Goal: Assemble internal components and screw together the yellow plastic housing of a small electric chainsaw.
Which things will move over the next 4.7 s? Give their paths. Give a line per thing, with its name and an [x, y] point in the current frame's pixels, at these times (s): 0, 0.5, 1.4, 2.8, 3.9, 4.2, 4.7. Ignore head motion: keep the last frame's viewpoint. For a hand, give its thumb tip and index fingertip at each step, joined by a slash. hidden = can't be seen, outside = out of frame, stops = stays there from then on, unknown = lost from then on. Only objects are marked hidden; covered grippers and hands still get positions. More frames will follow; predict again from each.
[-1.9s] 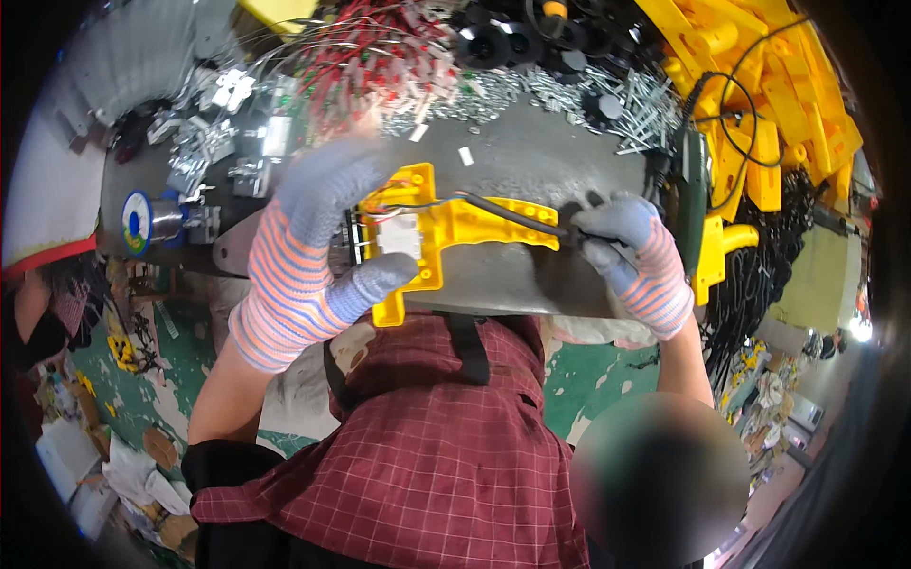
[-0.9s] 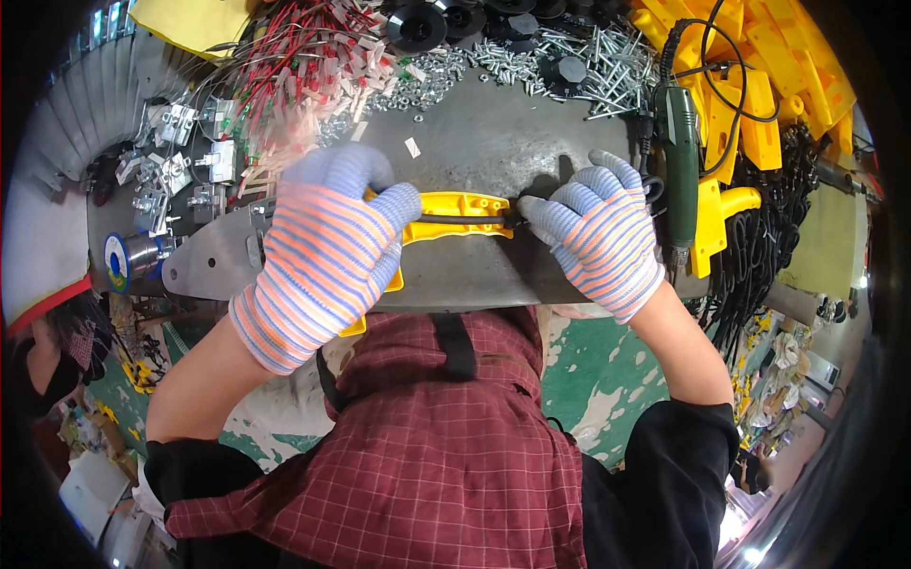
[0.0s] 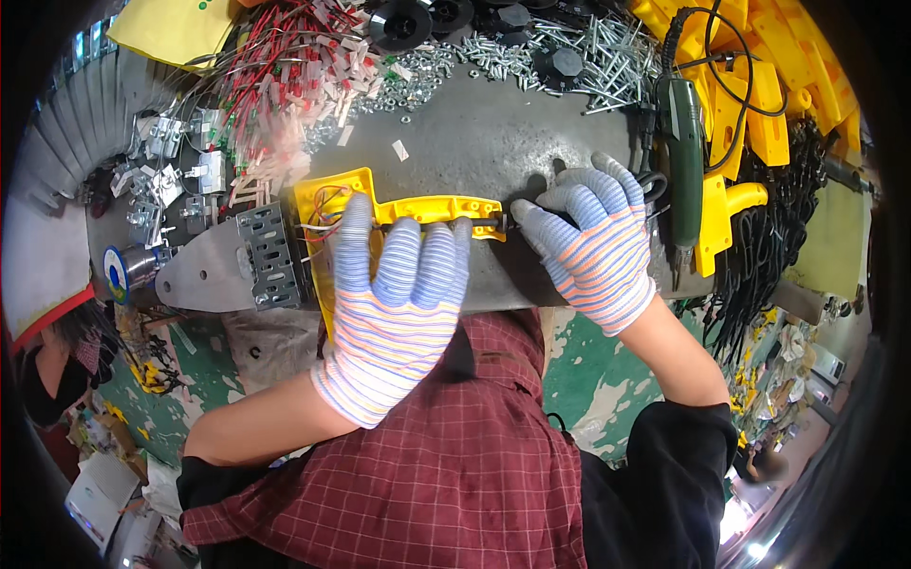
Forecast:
yellow housing half with metal blade: [310, 249] [319, 252] [342, 246] [327, 251] [311, 257] [317, 255] [319, 254]
black power cord: [508, 220] [608, 202] stops
yellow housing cover half: [717, 218] [717, 218] [717, 218] [717, 218] [776, 217] [749, 258] [524, 234]
left hand: [433, 277]/[456, 228] [457, 277]/[449, 230] [472, 281]/[461, 244] [476, 281]/[468, 233] [460, 271]/[482, 221] [458, 273]/[477, 224] [470, 280]/[481, 238]
right hand: [546, 230]/[523, 211] [504, 204]/[487, 169] [403, 220]/[398, 187] [368, 293]/[341, 222] [792, 234]/[796, 203] [690, 221]/[672, 202] [535, 251]/[536, 208]

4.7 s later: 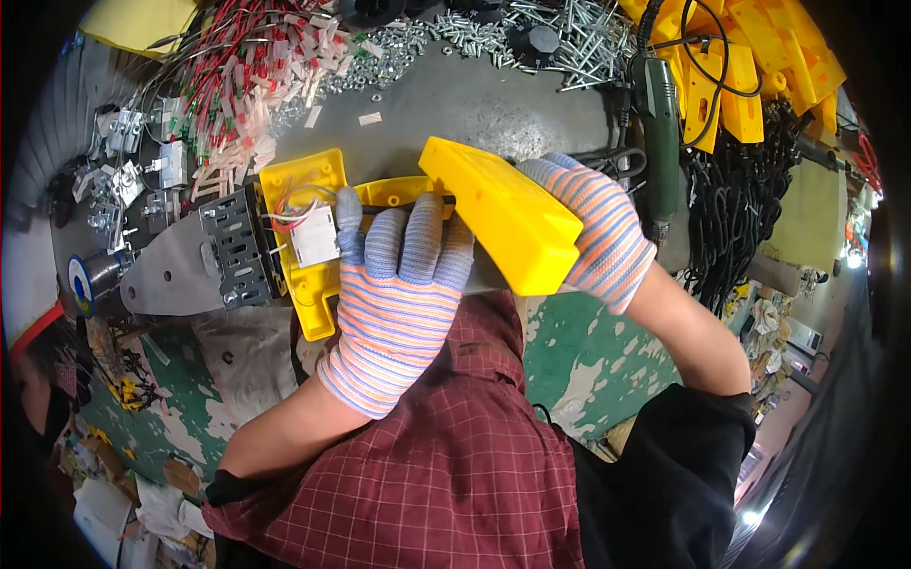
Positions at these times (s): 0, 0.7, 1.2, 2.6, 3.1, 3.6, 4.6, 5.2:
yellow housing half with metal blade: [288, 245] [286, 245] [285, 244] [232, 236] [223, 229] [173, 301] [284, 274] [270, 260]
yellow housing cover half: [501, 213] [687, 222] [591, 170] [324, 231] [322, 207] [324, 209] [363, 239] [354, 232]
left hand: [447, 264]/[457, 219] [441, 258]/[461, 204] [448, 262]/[465, 209] [318, 316]/[317, 306] [319, 292]/[315, 284] [327, 283]/[307, 247] [323, 184]/[341, 162] [392, 73]/[388, 40]
right hand: [513, 230]/[511, 187] [596, 158]/[574, 158] [469, 147]/[483, 114] [393, 245]/[385, 169] [389, 147]/[386, 126] [399, 163]/[394, 137] [431, 159]/[466, 180] [474, 62]/[484, 40]

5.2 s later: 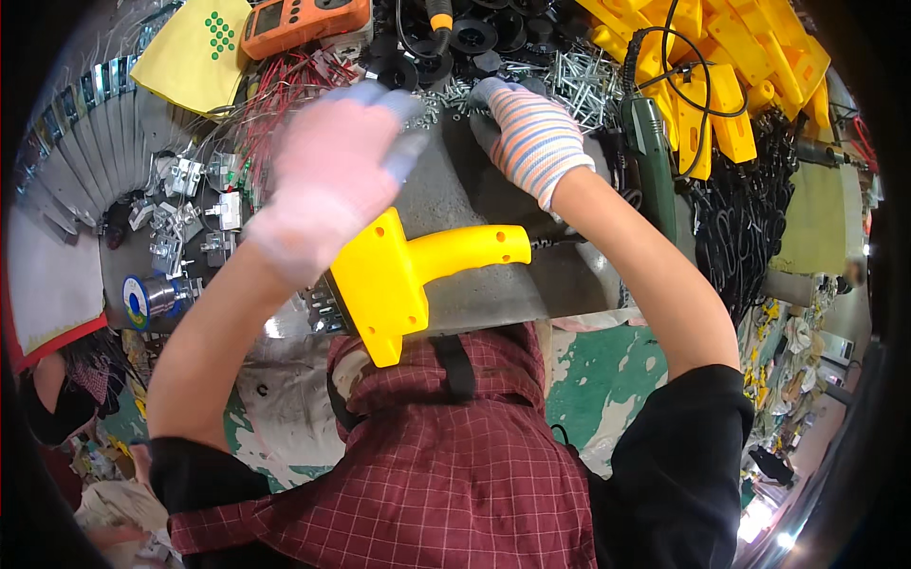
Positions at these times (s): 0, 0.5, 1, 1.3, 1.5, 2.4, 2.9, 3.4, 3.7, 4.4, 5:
short silver screw: hidden hidden hidden hidden [458, 144] [420, 216] [370, 232] stops
left hand: [407, 142]/[403, 112] [428, 119]/[435, 98] [425, 115]/[431, 101] [426, 109]/[429, 95] [424, 101]/[425, 85] [371, 131]/[371, 118] [294, 251]/[290, 227] [296, 240]/[289, 219] [332, 245]/[333, 227] [307, 255]/[301, 223] [458, 132]/[454, 108]
right hand: [479, 122]/[486, 100] [512, 143]/[517, 126] [500, 144]/[503, 129] [493, 147]/[474, 133] [486, 143]/[464, 129] [435, 221]/[439, 203] [395, 239]/[396, 222] [399, 345]/[386, 333] [390, 352]/[383, 336] [458, 169]/[448, 148] [552, 195]/[557, 178]

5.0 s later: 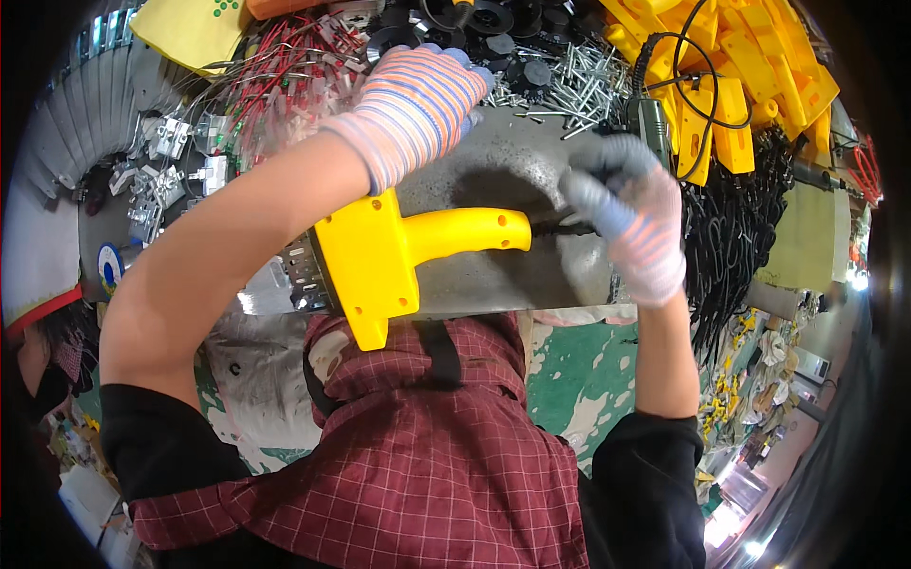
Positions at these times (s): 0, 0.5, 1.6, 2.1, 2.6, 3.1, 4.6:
left hand: [467, 111]/[466, 86] [499, 103]/[493, 102] [494, 146]/[500, 141] [498, 210]/[498, 196] [471, 232]/[491, 205] [478, 172]/[481, 167] [475, 126]/[493, 108]
right hand: [563, 182]/[568, 166] [432, 335]/[425, 313] [551, 131]/[552, 111] [495, 284]/[518, 260] [482, 262]/[495, 253] [512, 272]/[527, 258] [575, 122]/[577, 93]

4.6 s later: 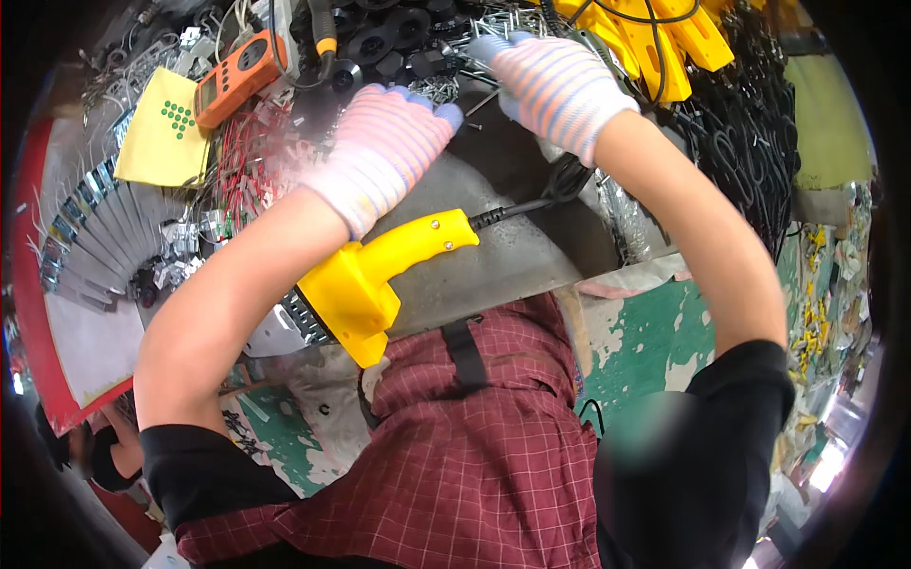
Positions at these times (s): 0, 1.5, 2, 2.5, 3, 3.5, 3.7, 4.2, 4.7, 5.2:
yellow housing half with metal blade: [302, 316] [302, 316] [302, 316] [302, 316] [280, 299] [330, 295] [330, 297] [337, 308] stops
yellow housing cover half: [359, 292] [359, 292] [359, 292] [359, 292] [428, 240] [361, 256] [363, 262] [376, 276] stops
green electric screwdriver: [619, 117] [619, 117] [619, 117] [619, 117] [609, 100] [742, 222] [659, 205] [497, 148] [659, 237] [611, 255]
left hand: [416, 142]/[425, 119] [396, 232]/[409, 216] [387, 226]/[396, 216] [381, 258]/[360, 245] [419, 269]/[420, 209] [478, 252]/[464, 196] [479, 253]/[463, 198] [484, 262]/[471, 210] [485, 251]/[467, 207] [492, 251]/[470, 201]
right hand: [505, 95]/[493, 67] [424, 290]/[427, 264] [416, 301]/[411, 278] [403, 357]/[391, 307] [619, 148]/[634, 83] [722, 185]/[712, 132] [629, 206]/[606, 149] [538, 201]/[506, 85] [628, 241]/[575, 224] [507, 261]/[525, 191]

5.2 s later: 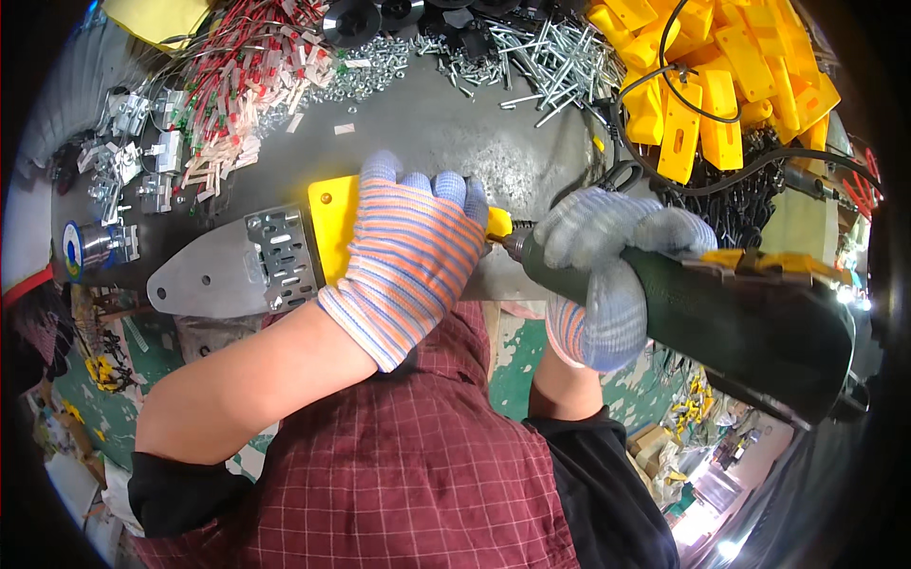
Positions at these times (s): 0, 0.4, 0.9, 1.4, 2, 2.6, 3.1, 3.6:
yellow housing half with metal blade: [285, 257] [189, 270] [331, 313] [343, 326] [344, 312] [349, 316] [344, 261] [321, 224]
yellow housing cover half: [335, 225] [387, 258] [402, 278] [408, 290] [406, 279] [409, 280] [404, 247] [389, 217]
green electric screwdriver: [697, 306] [680, 327] outside [42, 362] hidden [335, 57] [791, 460] outside
left hand: [467, 242]/[467, 184] [390, 234]/[383, 156] [372, 267]/[372, 224] [376, 278]/[372, 234] [373, 264]/[375, 224] [377, 261]/[373, 234] [376, 217]/[384, 184] [328, 325]/[336, 302]
right hand: [568, 272]/[609, 212] [579, 243]/[652, 189] [551, 560]/[603, 426] [278, 353]/[270, 168] unknown

